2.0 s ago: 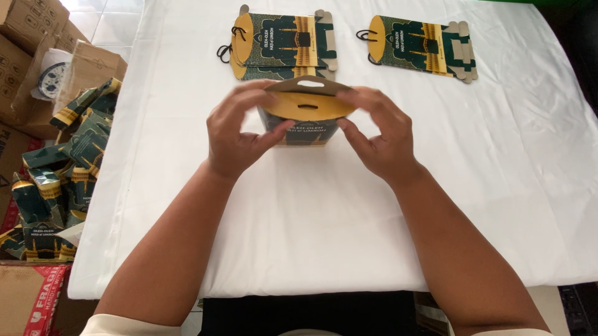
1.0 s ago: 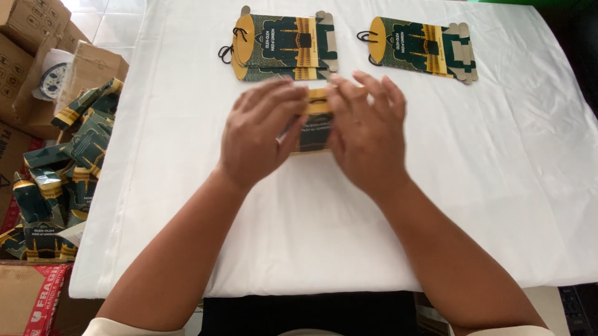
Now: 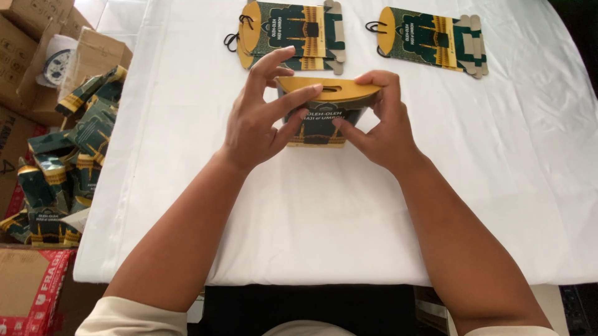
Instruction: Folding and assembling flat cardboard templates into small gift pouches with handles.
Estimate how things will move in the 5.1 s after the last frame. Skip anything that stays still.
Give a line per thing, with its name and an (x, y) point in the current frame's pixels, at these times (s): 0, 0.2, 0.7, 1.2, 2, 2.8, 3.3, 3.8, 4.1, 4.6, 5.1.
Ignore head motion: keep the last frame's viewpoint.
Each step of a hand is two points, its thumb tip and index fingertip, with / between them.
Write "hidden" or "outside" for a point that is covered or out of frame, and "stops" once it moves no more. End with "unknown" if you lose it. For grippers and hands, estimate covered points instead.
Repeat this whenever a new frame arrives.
green and gold gift pouch: (322, 112) (331, 103) (143, 55) outside (41, 164) stops
green and gold gift pouch: (430, 39) (430, 39) (430, 39) (430, 39) (430, 39) (422, 38) (426, 31) (346, 54) (341, 52) (339, 74) (332, 81)
left hand: (302, 104)/(316, 89) (307, 131)/(286, 74) (120, 56)/(121, 49) outside (314, 107)/(307, 89) (309, 114)/(305, 101) (313, 109)/(299, 72) (301, 89)/(297, 86) (302, 84)/(300, 82) (336, 111)/(263, 39) (303, 94)/(292, 80)
right hand: (336, 121)/(359, 83) (343, 112)/(375, 80) (324, 129)/(354, 69) (317, 134)/(334, 78) (330, 117)/(336, 98) (425, 64)/(418, 56) (434, 36)/(425, 23) (335, 104)/(314, 99) (394, 68)/(402, 58) (368, 80)/(369, 70) (365, 84)/(381, 56)

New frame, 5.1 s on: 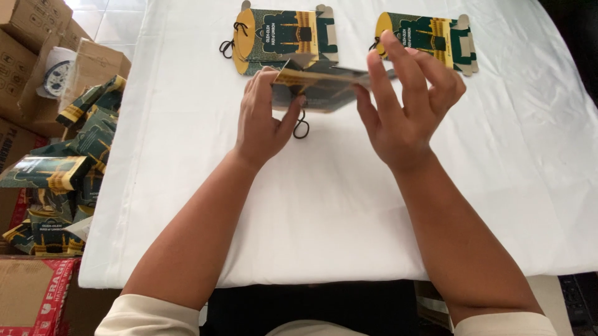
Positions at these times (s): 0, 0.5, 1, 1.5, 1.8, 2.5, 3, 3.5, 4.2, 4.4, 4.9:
green and gold gift pouch: (322, 82) (319, 88) (323, 80) (321, 91) (319, 92) (319, 95) (320, 79) (316, 87) (308, 96) (307, 95) (325, 96)
left hand: (298, 96)/(287, 83) (294, 96)/(283, 86) (321, 110)/(294, 55) (332, 102)/(312, 59) (326, 93)/(319, 61) (328, 88)/(313, 67) (344, 124)/(286, 64) (300, 102)/(310, 82) (275, 94)/(285, 87) (269, 81)/(281, 67) (319, 126)/(324, 99)
right hand: (356, 84)/(370, 57) (343, 84)/(361, 91) (341, 90)/(356, 84) (326, 112)/(338, 100) (317, 119)/(342, 81) (329, 137)/(319, 98) (350, 80)/(351, 56) (335, 98)/(323, 84) (345, 89)/(343, 88) (351, 102)/(333, 97) (337, 116)/(358, 87)

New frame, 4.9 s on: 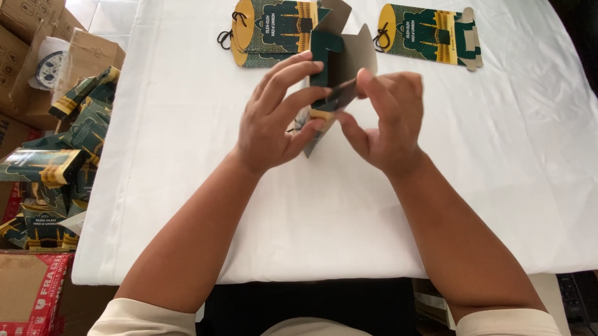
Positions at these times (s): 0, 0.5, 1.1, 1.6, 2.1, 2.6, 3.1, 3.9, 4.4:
green and gold gift pouch: (327, 89) (326, 86) (326, 79) (329, 74) (321, 91) (322, 90) (322, 69) (332, 95) (339, 94)
left hand: (321, 120)/(326, 92) (306, 112)/(310, 104) (299, 118)/(287, 84) (318, 103)/(311, 66) (328, 110)/(333, 95) (327, 120)/(308, 101) (309, 105)/(287, 79) (324, 111)/(294, 109) (323, 113)/(299, 110)
right hand: (339, 111)/(362, 79) (336, 108)/(338, 97) (324, 115)/(330, 86) (359, 71)/(353, 50) (339, 107)/(335, 96) (336, 107)/(326, 100) (360, 101)/(371, 58) (343, 87)/(334, 87) (338, 95)/(340, 100)

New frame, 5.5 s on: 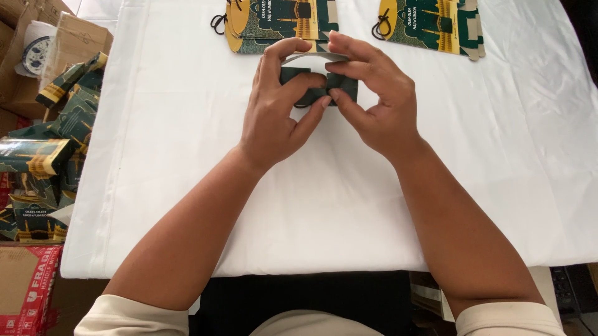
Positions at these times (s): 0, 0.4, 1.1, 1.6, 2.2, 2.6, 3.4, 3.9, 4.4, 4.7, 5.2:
green and gold gift pouch: (318, 84) (314, 80) (326, 67) (321, 61) (327, 89) (326, 89) (311, 64) (322, 86) (314, 49) (311, 25) (315, 59)
left hand: (324, 92)/(322, 85) (316, 84)/(317, 83) (308, 90)/(294, 59) (309, 91)/(290, 53) (330, 124)/(310, 87) (328, 127)/(307, 82) (321, 95)/(285, 40) (320, 122)/(296, 74) (310, 71)/(277, 42) (277, 53)/(264, 43) (317, 91)/(270, 18)
right hand: (331, 86)/(327, 67) (316, 104)/(333, 64) (341, 85)/(355, 52) (322, 107)/(348, 62) (326, 95)/(343, 68) (330, 88)/(347, 55) (308, 105)/(339, 44) (333, 114)/(347, 67) (351, 98)/(390, 47) (329, 81)/(330, 107) (338, 75)/(350, 42)

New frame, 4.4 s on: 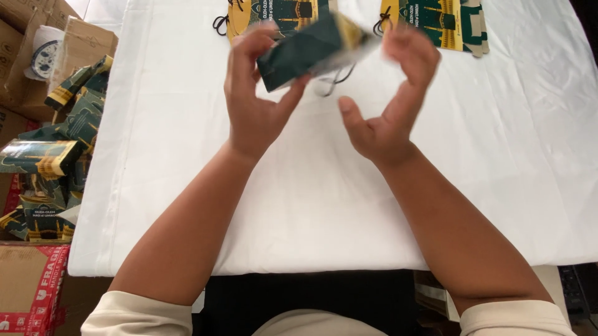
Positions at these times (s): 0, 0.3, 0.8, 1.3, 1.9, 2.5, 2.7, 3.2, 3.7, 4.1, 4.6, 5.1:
green and gold gift pouch: (310, 51) (308, 28) (312, 62) (313, 81) (318, 83) (321, 89) (321, 86) (317, 81) (316, 84) stops
left hand: (307, 73)/(273, 45) (274, 56)/(262, 46) (315, 93)/(267, 22) (320, 117)/(294, 46) (322, 123)/(293, 43) (326, 125)/(305, 51) (327, 122)/(300, 46) (315, 98)/(301, 62) (296, 81)/(293, 66) (297, 79)/(291, 70) (295, 80)/(279, 46) (293, 77)/(289, 72)
right hand: (347, 99)/(385, 49) (327, 83)/(328, 109) (336, 77)/(347, 44) (347, 105)/(344, 68) (384, 78)/(373, 77) (340, 107)/(338, 77) (368, 98)/(354, 60) (344, 77)/(340, 46) (336, 85)/(342, 52) (338, 84)/(348, 52) (338, 84)/(383, 20) (341, 83)/(354, 72)

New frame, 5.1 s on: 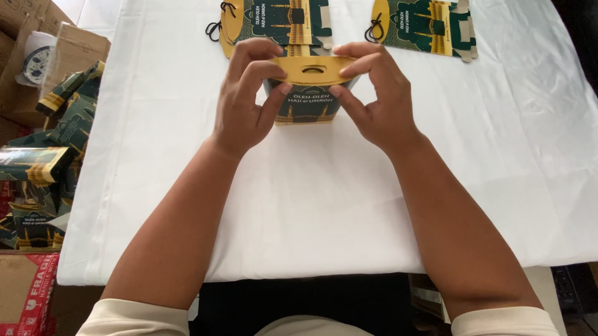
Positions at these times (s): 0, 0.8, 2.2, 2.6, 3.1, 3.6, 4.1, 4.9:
green and gold gift pouch: (310, 90) (312, 87) outside (38, 196) stops
flat green and gold pouch template: (277, 20) (277, 20) (277, 20) (277, 20) (277, 20) (274, 18) (288, 11) (311, 67)
left hand: (284, 80)/(281, 75) (294, 75)/(308, 52) outside (47, 81)/(28, 70) (298, 105)/(294, 86) (294, 104)/(292, 90) (292, 104)/(291, 88) (280, 73)/(278, 64)
right hand: (333, 85)/(345, 75) (334, 79)/(333, 54) (300, 125)/(307, 69) (300, 127)/(302, 75) (312, 109)/(313, 81) (302, 50)/(293, 16) outside (351, 69)/(358, 55)

